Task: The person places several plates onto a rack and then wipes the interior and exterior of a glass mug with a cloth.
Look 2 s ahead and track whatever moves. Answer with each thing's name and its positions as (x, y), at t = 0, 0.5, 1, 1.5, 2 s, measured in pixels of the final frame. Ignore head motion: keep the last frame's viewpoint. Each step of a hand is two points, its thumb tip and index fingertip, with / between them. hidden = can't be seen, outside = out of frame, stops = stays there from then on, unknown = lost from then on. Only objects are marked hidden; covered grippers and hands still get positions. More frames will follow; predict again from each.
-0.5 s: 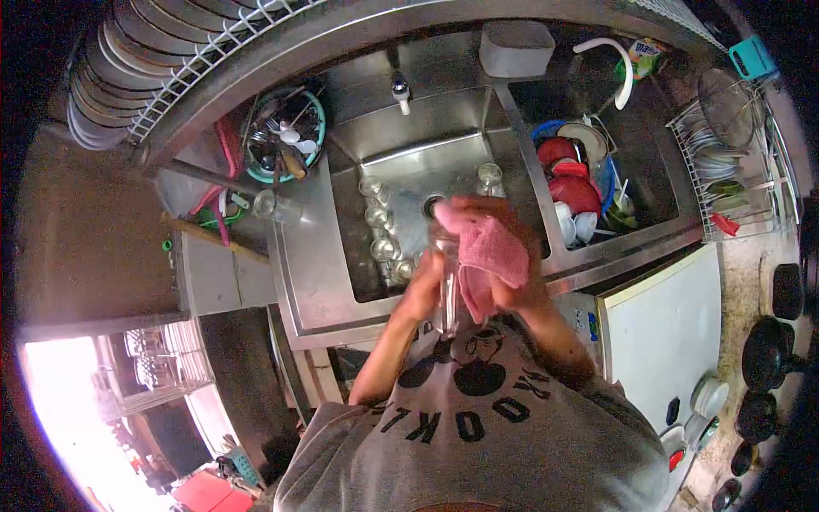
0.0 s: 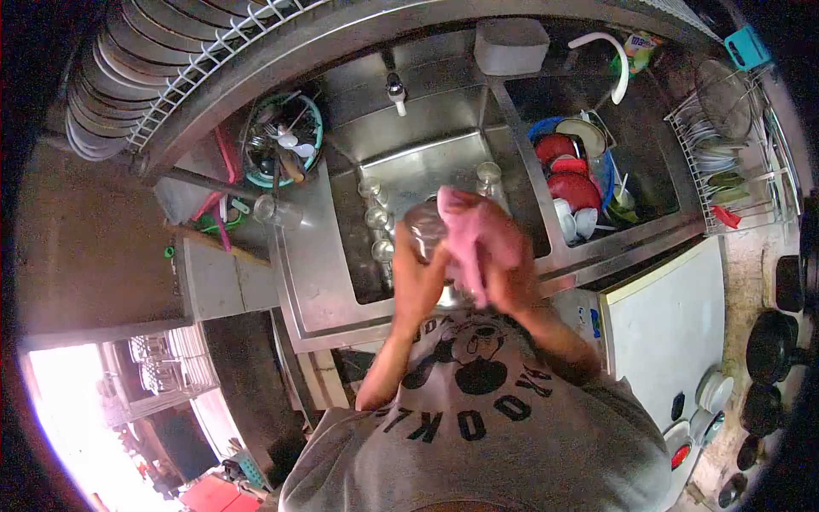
clear glass mug: (433, 243) (424, 244) (430, 293) (416, 286) (413, 286)
pink cloth: (479, 241) (480, 261) (491, 250) (533, 247) (567, 253)
left hand: (448, 238)/(426, 216) (409, 231)/(416, 216) (405, 240)/(465, 250) (373, 246)/(458, 239) (372, 252)/(445, 244)
right hand: (462, 240)/(458, 219) (478, 222)/(478, 211) (477, 256)/(467, 224) (539, 225)/(549, 205) (552, 268)/(589, 238)

